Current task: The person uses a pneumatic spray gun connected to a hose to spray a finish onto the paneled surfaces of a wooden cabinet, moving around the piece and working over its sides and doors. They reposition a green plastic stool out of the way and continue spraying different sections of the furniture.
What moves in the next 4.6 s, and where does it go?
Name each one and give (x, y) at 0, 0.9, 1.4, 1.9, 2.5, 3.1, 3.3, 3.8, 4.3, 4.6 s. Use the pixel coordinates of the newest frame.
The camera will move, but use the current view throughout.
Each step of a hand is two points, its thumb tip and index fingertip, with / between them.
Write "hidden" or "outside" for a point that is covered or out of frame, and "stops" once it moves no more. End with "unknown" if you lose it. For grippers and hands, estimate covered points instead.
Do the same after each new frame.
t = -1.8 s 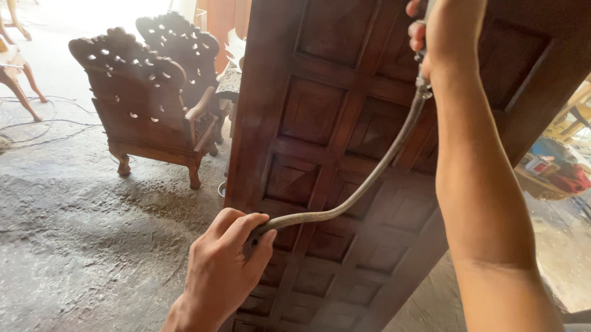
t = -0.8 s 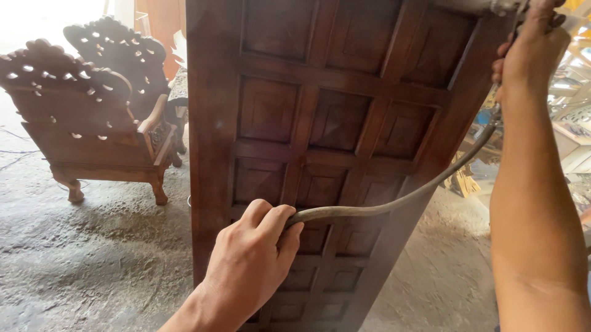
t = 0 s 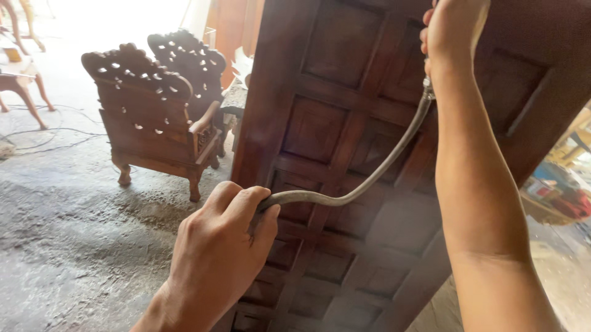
metal spray gun with paint cup: (430, 55) (451, 40) (547, 76) outside outside (572, 98) (519, 84) (419, 46) (397, 14) (471, 41)
gray air hose: (360, 191) (379, 168) (450, 193) (508, 211) (527, 211) (472, 205) (439, 197) (378, 163) (361, 144) (399, 161)
left hand: (277, 208)/(265, 195) (305, 184)/(293, 176) (370, 198)/(352, 194) (426, 208)/(408, 201) (439, 219)/(421, 213) (400, 210)/(381, 205) (375, 204)/(357, 199) (317, 198)/(299, 194) (302, 198)/(283, 200) (312, 205)/(296, 203)
right hand: outside/(439, 12) outside outside/(567, 15) outside outside outside (560, 5)/(538, 28) outside outside outside

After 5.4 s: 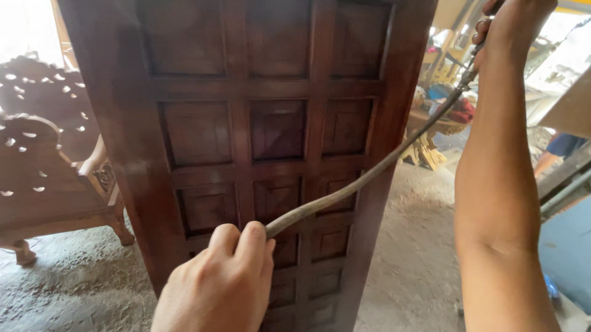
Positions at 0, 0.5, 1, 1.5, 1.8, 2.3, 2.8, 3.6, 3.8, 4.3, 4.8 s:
metal spray gun with paint cup: (480, 46) (477, 147) (478, 113) (430, 146) (427, 246) outside outside (400, 303) (407, 271) (436, 199) (329, 269)
gray air hose: (365, 180) (335, 263) (333, 244) (323, 244) outside outside outside outside outside (325, 281) outside
left hand: (269, 248)/(253, 238) (239, 289)/(225, 270) (246, 288)/(233, 270) (209, 328)/(199, 314) outside outside outside outside outside outside outside
right hand: outside (473, 149)/(444, 166) (475, 114)/(447, 133) (487, 107)/(456, 120) (433, 257)/(411, 267) outside outside (397, 317)/(382, 327) (407, 283)/(391, 292) (457, 202)/(423, 200) (332, 298)/(329, 307)

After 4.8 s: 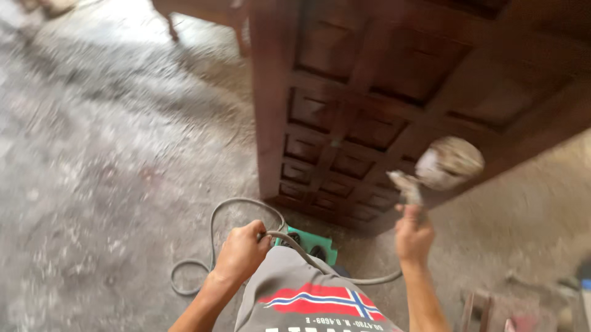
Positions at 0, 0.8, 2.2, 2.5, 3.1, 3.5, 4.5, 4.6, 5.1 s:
metal spray gun with paint cup: (429, 177) (293, 130) (213, 148) (222, 104) (256, 53) (237, 69) (185, 34) (188, 36) (192, 30)
gray air hose: (328, 271) (271, 279) (153, 210) (158, 142) (193, 47) (216, 14) (225, 14) stops
left hand: (269, 235)/(262, 234) (207, 327)/(201, 327) (117, 203)/(118, 193) (139, 126)/(138, 118) (199, 19)/(198, 17) outside (244, 20)/(248, 23) (242, 19)/(246, 23) (236, 15)/(242, 21)
right hand: (413, 204)/(403, 208) (288, 154)/(300, 161) (203, 169)/(205, 171) (207, 124)/(211, 126) (230, 61)/(241, 65) (214, 59)/(222, 67) (184, 15)/(188, 35) (185, 16)/(189, 34) (187, 12)/(192, 30)

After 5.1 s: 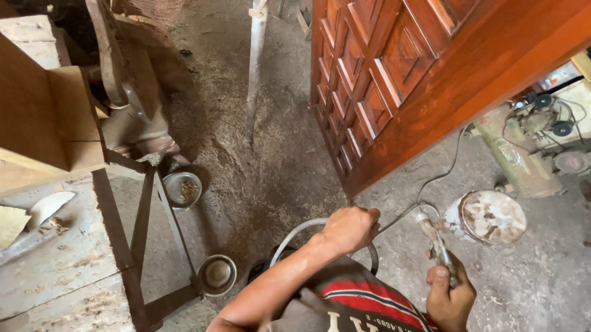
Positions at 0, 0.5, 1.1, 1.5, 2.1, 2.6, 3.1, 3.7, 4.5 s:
metal spray gun with paint cup: (462, 226) (430, 203) (385, 196) (395, 208) (402, 237) (483, 276) (493, 294) (491, 274) (418, 142)
gray air hose: (374, 256) (359, 260) (367, 272) (385, 282) (305, 239) (347, 277) (370, 314) (379, 314) (326, 177)
left hand: (377, 227)/(369, 223) (358, 225)/(351, 221) (384, 255)/(393, 238) (387, 265)/(422, 257) (374, 294)/(398, 259) (332, 251)/(341, 241) (309, 230)/(318, 224) (366, 270)/(378, 260) (325, 147)/(332, 138)
right hand: (441, 267)/(436, 255) (404, 235)/(412, 219) (381, 244)/(383, 219) (393, 255)/(395, 234) (387, 276)/(394, 262) (455, 307)/(441, 293) outside/(459, 311) (473, 318)/(450, 295) (380, 169)/(385, 165)

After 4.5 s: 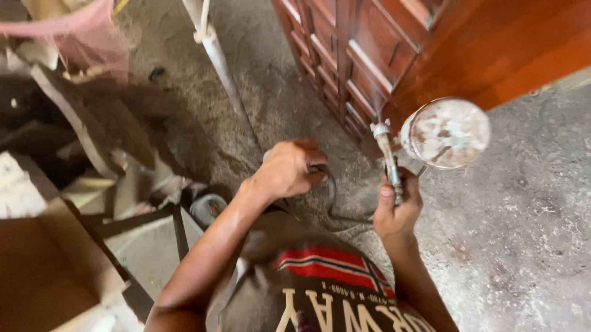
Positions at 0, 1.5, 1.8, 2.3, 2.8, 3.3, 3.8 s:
metal spray gun with paint cup: (420, 143) outside outside outside outside outside hidden
gray air hose: (332, 210) (342, 201) (368, 185) (367, 190) (362, 217) (359, 216) (387, 213)
left hand: (322, 180)/(326, 167) (302, 158)/(302, 143) (312, 142)/(312, 126) (317, 146)/(318, 128) (323, 157)/(326, 137) (322, 153)/(324, 134) (312, 129)/(311, 106)
right hand: (386, 187)/(391, 172) (386, 52)/(410, 53) outside outside (461, 53)/(478, 85) (502, 36)/(507, 56) unknown

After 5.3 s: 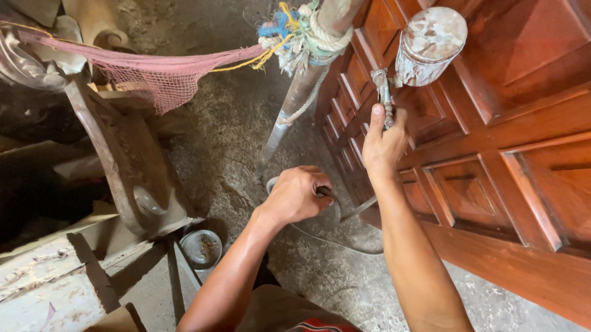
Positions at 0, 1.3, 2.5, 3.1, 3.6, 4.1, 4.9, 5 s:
metal spray gun with paint cup: (411, 66) (453, 164) (518, 145) outside outside outside outside hidden
gray air hose: (342, 219) (356, 250) (367, 258) (397, 275) (419, 287) (427, 260) (431, 316) outside
left hand: (328, 202)/(327, 190) (344, 235)/(347, 228) (359, 212)/(363, 199) (381, 218)/(385, 202) (398, 210)/(405, 192) (395, 185)/(396, 163) (415, 201)/(420, 181) (439, 210)/(446, 188)
right hand: (377, 105)/(386, 109) (409, 201)/(415, 199) (456, 198)/(454, 191) (525, 202)/(507, 185) outside/(574, 163) outside outside unknown

